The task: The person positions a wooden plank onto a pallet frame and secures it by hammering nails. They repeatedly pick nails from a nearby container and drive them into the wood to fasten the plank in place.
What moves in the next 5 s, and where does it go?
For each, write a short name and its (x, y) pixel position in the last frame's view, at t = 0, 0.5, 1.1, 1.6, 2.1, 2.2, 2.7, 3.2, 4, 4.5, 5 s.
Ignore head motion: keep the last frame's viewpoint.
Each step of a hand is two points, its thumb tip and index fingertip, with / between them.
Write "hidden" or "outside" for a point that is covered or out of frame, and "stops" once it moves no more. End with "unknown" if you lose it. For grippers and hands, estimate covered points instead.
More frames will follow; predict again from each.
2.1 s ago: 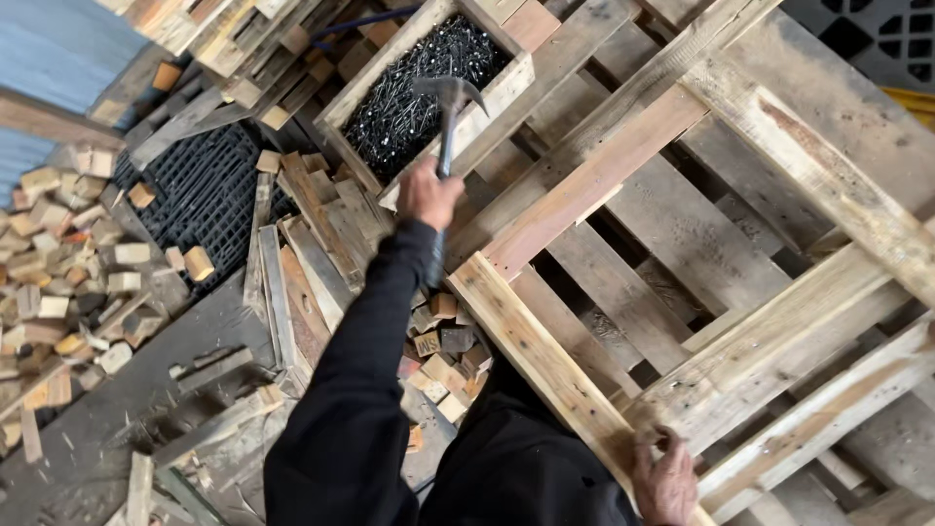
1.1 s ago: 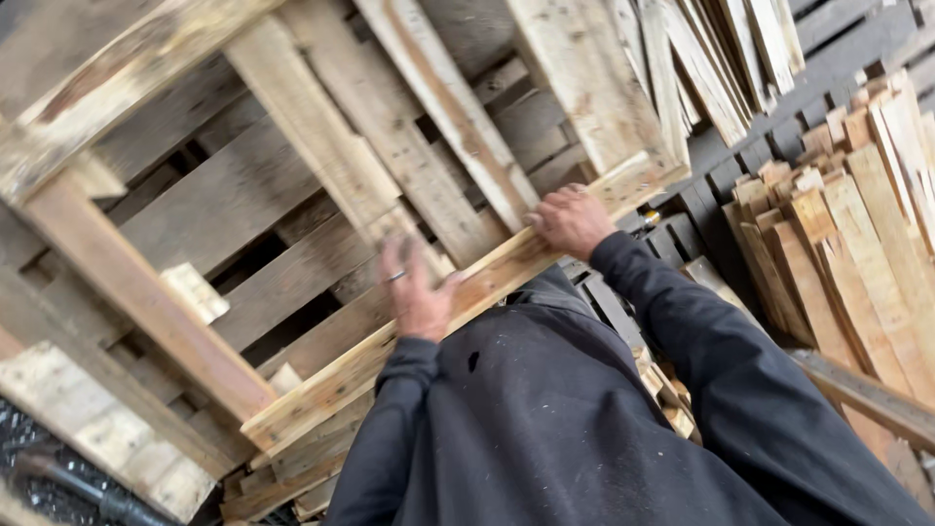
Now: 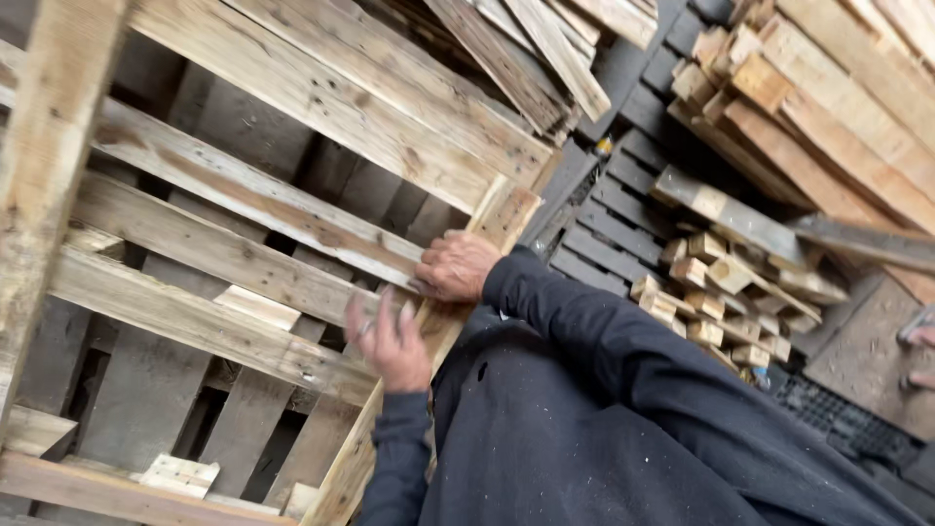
wooden pallet frame: (212, 324) (216, 318) (295, 323) stops
cream plank with orange streak: hidden hidden hidden hidden hidden hidden outside outside outside (197, 261) (105, 360)
grey-beige plank: hidden hidden hidden hidden hidden hidden outside outside outside (162, 268) (41, 393)
plank with grey and orange-brown faces: hidden hidden outside outside outside outside outside outside outside outside (257, 250)
plank with pale yellow and grey faces: hidden hidden outside outside outside outside outside outside outside (243, 297) (115, 429)
left hand: (409, 308)/(391, 289) (670, 518)/(705, 509) (578, 101)/(568, 105) outside outside outside outside outside outside/(599, 25) (311, 185)/(297, 273) (166, 249)/(118, 279)
right hand: (422, 285)/(440, 275) (418, 286)/(430, 274) (624, 37)/(621, 39) outside outside outside outside outside (637, 3)/(630, 13) (379, 61)/(326, 49) (332, 137)/(303, 105)

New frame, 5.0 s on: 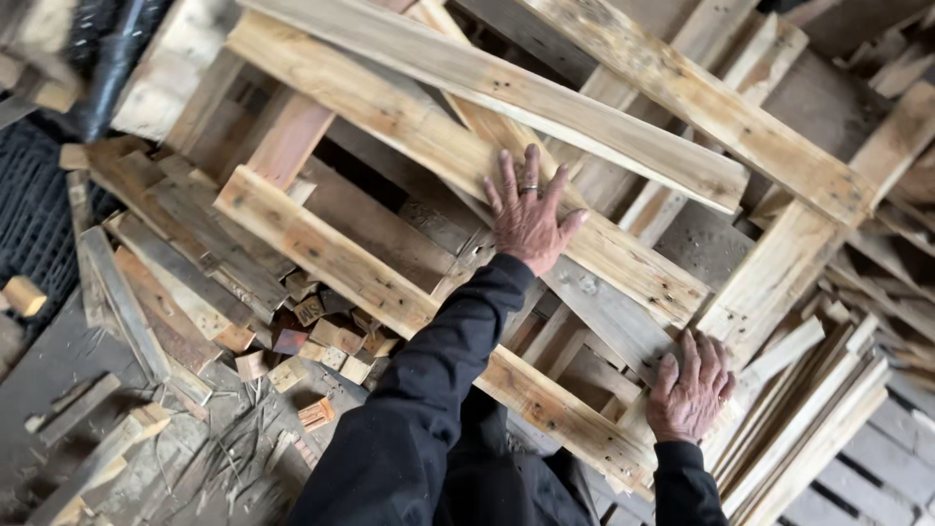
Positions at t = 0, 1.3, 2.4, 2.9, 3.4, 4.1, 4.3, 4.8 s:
cream plank with orange streak: (489, 124) (476, 143) (549, 252) (606, 159) (635, 176) (581, 154) (568, 152) (607, 166)
grey-beige plank: (497, 88) (497, 88) (507, 115) (588, 139) (541, 239) (542, 225) stops
plank with grey and orange-brown faces: (599, 300) (575, 312) (481, 288) stops
plank with pale yellow and grey faces: (467, 161) (408, 324) stops
left hand: (589, 208)/(561, 156) (553, 188)/(541, 185) (569, 186)/(589, 114) (556, 198)/(602, 118) (588, 317)/(629, 250) (560, 178)/(590, 125) (559, 111)/(534, 105) (527, 141)/(529, 109)
right hand: (667, 359)/(686, 333) (658, 371)/(676, 352) (561, 326)/(595, 285) (620, 218)/(654, 179) (772, 427)/(783, 420) (830, 322)/(833, 317) (790, 307)/(791, 312) (801, 309)/(800, 311)

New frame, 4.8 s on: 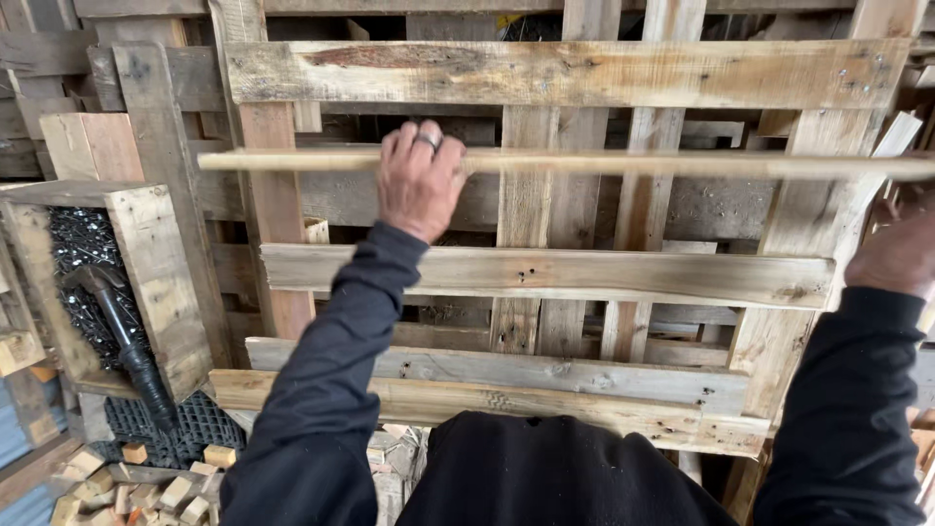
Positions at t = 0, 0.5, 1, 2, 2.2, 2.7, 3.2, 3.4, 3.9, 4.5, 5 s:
cream plank with orange streak: (570, 162) (553, 174) (526, 177) (538, 172) stops
grey-beige plank: (541, 275) (541, 275) (541, 275) (553, 293) (537, 275) (528, 241) (541, 255) stops
plank with grey and orange-brown faces: (504, 376) (504, 376) (504, 376) (504, 376) (504, 376) (504, 376) (504, 376) (518, 403) (553, 386) (562, 328) (512, 318)
left hand: (478, 186)/(461, 148) (491, 226)/(487, 170) (628, 229)/(645, 163) (572, 318)/(578, 253) (569, 299)/(575, 247) (569, 267)/(573, 221) (592, 340)/(601, 291) (564, 403)/(577, 368) (601, 378)/(599, 360) (611, 359)/(623, 336) (574, 353)/(582, 307)
right hand: (868, 182)/(868, 178) (847, 203)/(870, 188) (832, 191)/(831, 188) (810, 306)/(810, 294) (803, 285)/(810, 272) (810, 263)/(806, 245) (835, 289)/(816, 270) (786, 384)/(775, 371) (831, 406)/(820, 379) (794, 361)/(795, 362) (789, 350)/(794, 337)

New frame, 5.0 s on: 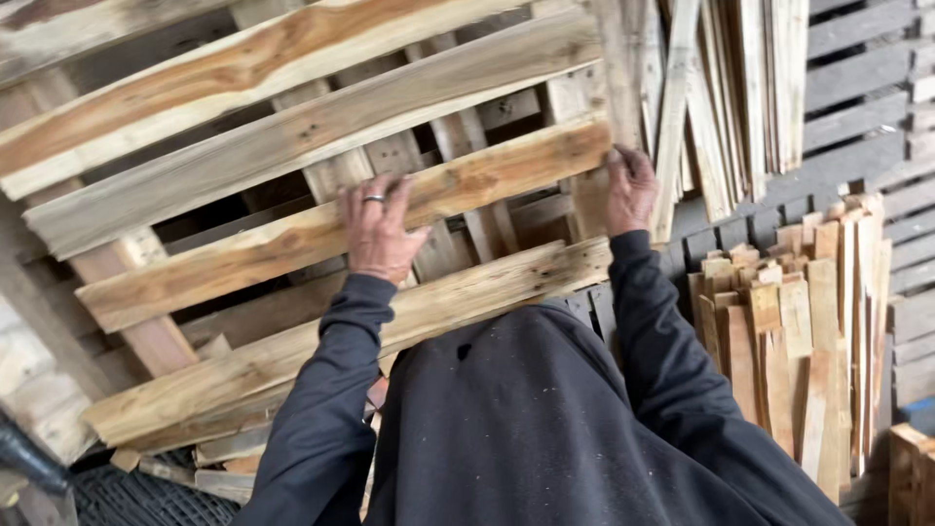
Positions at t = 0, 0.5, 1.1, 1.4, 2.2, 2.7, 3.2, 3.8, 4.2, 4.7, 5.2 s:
plank with grey and orange-brown faces: (358, 219) (370, 215) (375, 209) (375, 209) (375, 209) (375, 209) (375, 209) (375, 209) (375, 209) (375, 209) (370, 217)
plank with pale yellow and grey faces: (314, 343) (314, 343) (348, 343) (360, 335) (398, 311) (412, 276) (418, 269) (428, 267) (449, 264) (447, 261) (422, 231)
left hand: (434, 231)/(411, 178) (431, 232)/(411, 179) (445, 324)/(422, 264) (386, 365)/(346, 303) (437, 327)/(424, 280) (449, 289)/(438, 239) (448, 287)/(436, 239) (565, 249)/(563, 192) (568, 245)/(570, 186) (569, 247)/(567, 187) (540, 188)/(537, 126)
right hand: (611, 144)/(613, 132) (614, 144)/(611, 138) (623, 195)/(617, 184) (566, 284)/(571, 271) (603, 230)/(604, 227) (614, 207)/(615, 196) (615, 205)/(614, 194) (612, 207)/(612, 199) (606, 217)/(604, 211) (608, 216)/(605, 211) (596, 145)/(599, 141)

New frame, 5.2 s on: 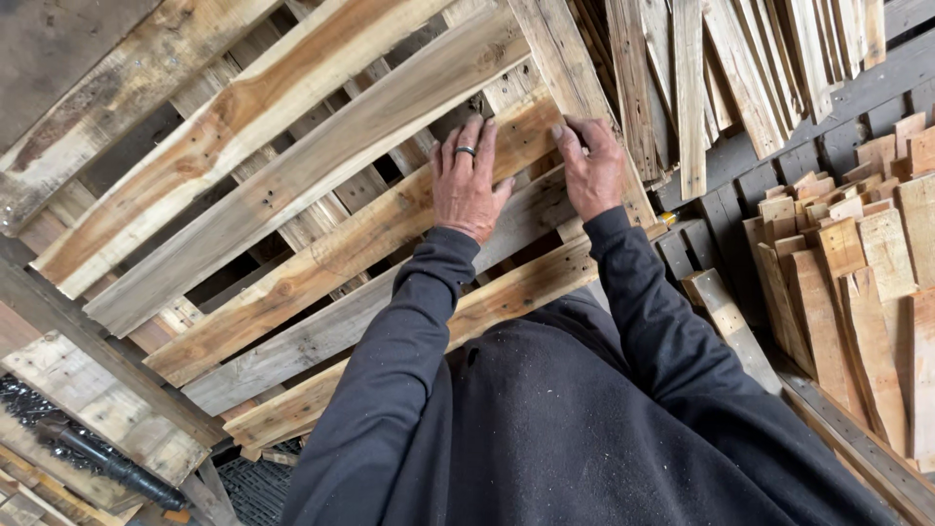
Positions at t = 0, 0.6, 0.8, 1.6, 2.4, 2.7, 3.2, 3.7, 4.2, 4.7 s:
cream plank with orange streak: (241, 124) (241, 124) (241, 124) (241, 124) (256, 120) (209, 103) stops
grey-beige plank: (307, 172) (307, 172) (310, 178) (306, 180) (281, 172) stops
plank with grey and orange-brown faces: (358, 241) (344, 257) stops
plank with pale yellow and grey faces: (373, 307) (373, 307) (373, 307) (373, 307) (373, 307) (373, 307) (362, 323) (373, 310) (353, 308) (146, 406)
left hand: (513, 183)/(489, 122) (497, 137)/(460, 83) (469, 108)/(432, 53) (453, 81)/(405, 30) (409, 9)/outside (469, 121)/(464, 102) (488, 269)/(481, 222) (485, 266)/(481, 222) (495, 263)/(487, 213) (229, 344)/(222, 333)
right hand: (560, 127)/(567, 119) (546, 93)/(556, 76) (526, 57)/(531, 46) outside outside (631, 168)/(629, 157) (600, 185)/(603, 179) (602, 188)/(603, 178) (615, 179)/(624, 158) (268, 311)/(258, 305)

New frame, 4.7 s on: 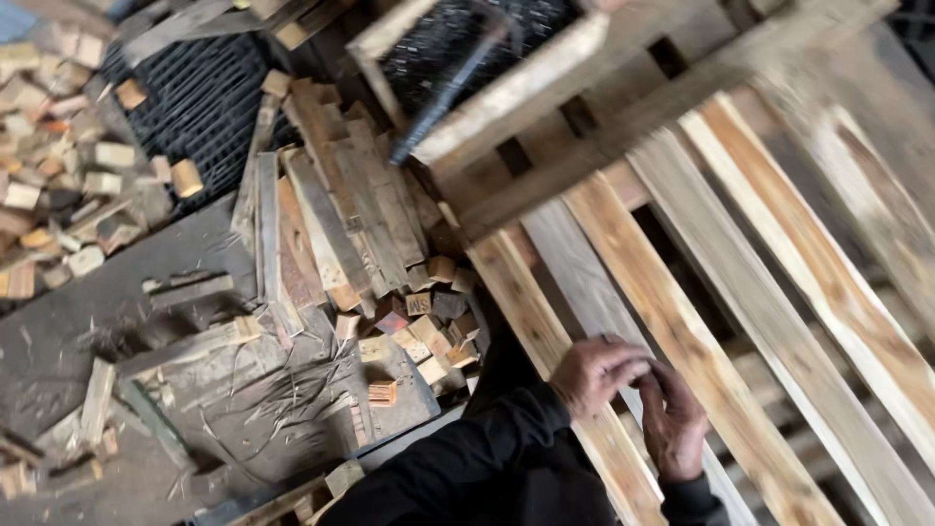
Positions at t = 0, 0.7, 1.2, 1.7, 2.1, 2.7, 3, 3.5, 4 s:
claw hammer: (453, 85) (470, 76) (634, 177) (741, 303) (740, 269) hidden hidden hidden hidden
handful of nails: hidden hidden hidden hidden hidden hidden (456, 86) (490, 43) (433, 68)
left hand: (643, 367)/(646, 353) (445, 160)/(428, 156) (564, 287)/(574, 291) (677, 337)/(690, 309) (601, 241)/(604, 227) (418, 82)/(413, 72) (423, 81)/(420, 73) (457, 9)/outside (402, 33)/(431, 38)
right hand: (646, 379)/(646, 362) (502, 209)/(495, 204) (623, 245)/(612, 219) (693, 346)/(736, 337) (660, 276)/(673, 254) (457, 101)/(442, 70) (451, 91)/(450, 74) (486, 48)/(490, 51) (438, 20)/outside

